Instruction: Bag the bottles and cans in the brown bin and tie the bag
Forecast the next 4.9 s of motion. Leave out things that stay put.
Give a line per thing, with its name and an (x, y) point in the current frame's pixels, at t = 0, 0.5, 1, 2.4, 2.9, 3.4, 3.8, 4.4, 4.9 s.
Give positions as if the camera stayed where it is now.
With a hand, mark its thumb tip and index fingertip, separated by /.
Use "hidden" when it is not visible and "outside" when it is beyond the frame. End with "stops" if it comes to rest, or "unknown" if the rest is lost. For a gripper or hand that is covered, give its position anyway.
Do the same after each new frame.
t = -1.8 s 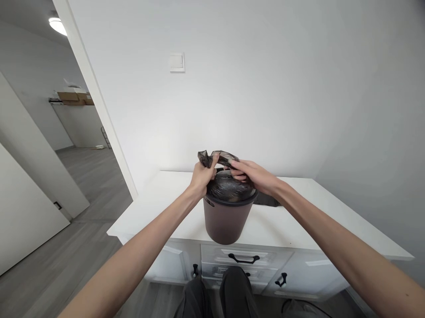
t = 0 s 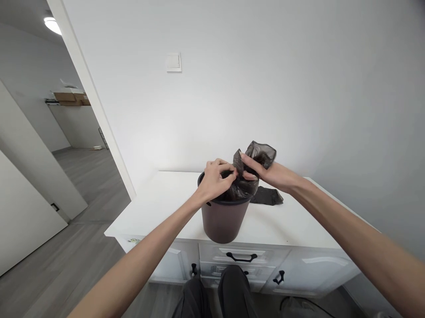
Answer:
brown plastic bin: (224, 214) (224, 214) (224, 214) (222, 217) (225, 208) (218, 193) (210, 187) (207, 185) (207, 185)
translucent black trash bag: (240, 182) (233, 184) (230, 182) (232, 167) (316, 144) (311, 204) (297, 203) (290, 207) (290, 207)
translucent black trash bag: (267, 196) (267, 196) (267, 196) (267, 196) (267, 196) (267, 196) (267, 196) (247, 193) (235, 202)
left hand: (233, 176)/(235, 179) (228, 174)/(233, 176) (228, 161)/(232, 176) (214, 179)/(197, 158) (222, 208)/(214, 194) (220, 196)/(213, 183) (212, 191)/(208, 174) (181, 213)/(178, 207) (182, 216)/(180, 209)
right hand: (239, 153)/(251, 177) (244, 176)/(241, 176) (245, 166)/(238, 168) (237, 148)/(243, 154) (355, 121)/(341, 124) (312, 194)/(312, 191) (284, 217)/(281, 216) (248, 208)/(250, 206) (240, 223)/(236, 217)

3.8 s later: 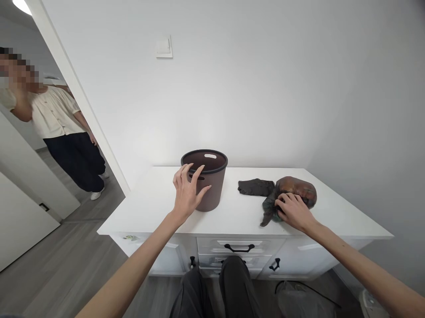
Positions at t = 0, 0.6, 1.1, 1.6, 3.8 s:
translucent black trash bag: (256, 187) (244, 185) (233, 195) (219, 281) (226, 239)
left hand: (207, 184)/(203, 167) (176, 209)/(173, 203) (178, 211)/(175, 205) (210, 221)/(214, 212) (218, 241)/(212, 238)
right hand: (280, 208)/(277, 207) (244, 201)/(246, 198) (236, 216)/(232, 210) (242, 208)/(235, 208) (248, 229)/(246, 220)

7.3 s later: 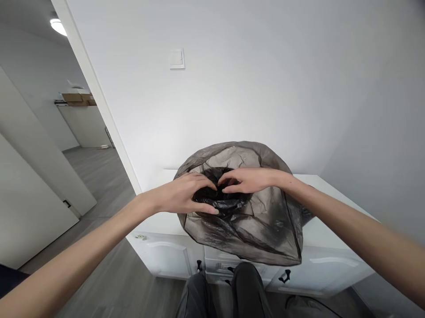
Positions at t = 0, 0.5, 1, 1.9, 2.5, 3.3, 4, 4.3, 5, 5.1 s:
brown plastic bin: (220, 212) (220, 212) (221, 217) (222, 202) (259, 175) (266, 174) stops
translucent black trash bag: (305, 214) (305, 214) (305, 214) (305, 214) (305, 214) (288, 214) (290, 222) (276, 236) (244, 226) (244, 225)
translucent black trash bag: (236, 203) (234, 207) (225, 200) (225, 200) (261, 170) (267, 169) stops
left hand: (215, 213)/(217, 193) (212, 181)/(214, 166) (203, 195)/(197, 168) (180, 212)/(173, 205) (179, 214)/(175, 207) (180, 213)/(175, 205) (179, 214)/(176, 206) (203, 225)/(209, 218) (235, 230)/(234, 229) (232, 226)/(231, 227)
right hand: (224, 190)/(217, 185) (219, 199)/(213, 195) (246, 193)/(243, 171) (234, 202)/(241, 200) (264, 170)/(270, 166) (287, 216)/(292, 203) (281, 230)/(283, 227) (263, 247)/(261, 244) (247, 237)/(252, 233) (249, 235)/(254, 239)

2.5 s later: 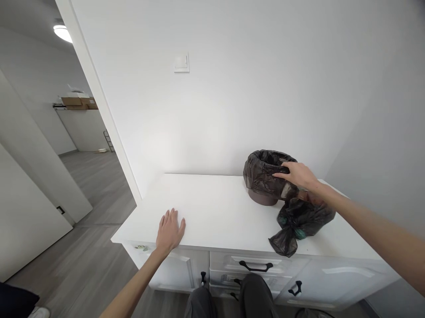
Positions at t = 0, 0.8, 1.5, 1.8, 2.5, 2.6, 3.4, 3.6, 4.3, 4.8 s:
translucent black trash bag: (305, 217) (303, 214) (303, 221) (289, 235) (254, 223) (253, 223) (249, 224) (249, 223) (250, 232) (250, 230)
left hand: (183, 221)/(178, 213) (184, 220)/(178, 211) (184, 221)/(180, 212) (212, 233)/(217, 225) (247, 239)/(246, 238) (244, 235)/(243, 235) (239, 245)/(245, 232) (236, 239)/(241, 237) (246, 255)/(250, 252) (247, 264)/(247, 266)
right hand: (273, 173)/(279, 170) (301, 222)/(305, 209) (295, 237)/(296, 234) (278, 258)/(275, 254) (261, 247)/(265, 242) (262, 244)/(268, 249) (266, 243)/(265, 229) (268, 237)/(265, 232) (276, 236)/(275, 222) (269, 266)/(254, 258)

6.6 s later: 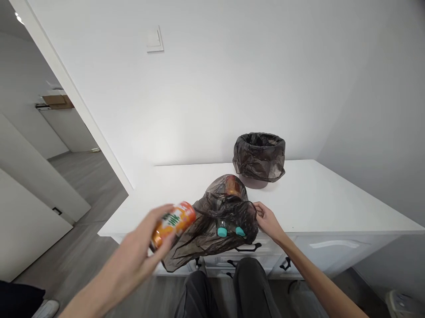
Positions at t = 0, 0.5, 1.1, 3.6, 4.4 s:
orange soda can: (173, 224) (160, 193) (165, 191) stops
left hand: (173, 239)/(172, 211) (167, 188)/(159, 181) (195, 220)/(193, 218) (185, 237)/(184, 249) (220, 202)/(219, 193)

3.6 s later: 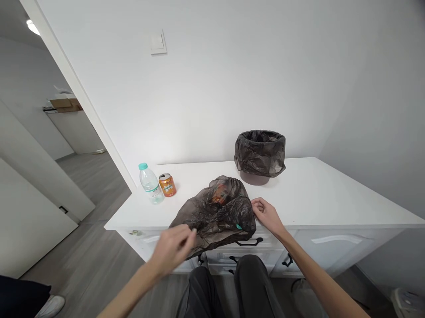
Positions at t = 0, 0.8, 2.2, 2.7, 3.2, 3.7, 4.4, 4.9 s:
translucent black trash bag: (216, 215) (221, 212) (214, 216) (215, 212) (225, 213) (218, 218) (218, 219) (218, 230)
clear bottle with teal cap: (233, 219) (233, 219) (233, 219) (236, 214) (196, 223) (157, 186) stops
left hand: (188, 225)/(187, 237) (221, 196)/(220, 188) (175, 210)/(172, 199) (242, 218)/(235, 207) (181, 219)/(175, 205) (155, 171)/(148, 170) (163, 175)/(153, 168) (205, 227)/(199, 209)
right hand: (251, 206)/(251, 206) (252, 205)/(251, 204) (252, 207)/(252, 206) (250, 204)/(251, 207) (250, 205)/(252, 208) (251, 207)/(252, 209) (250, 208)/(251, 211) (264, 204)/(264, 202)

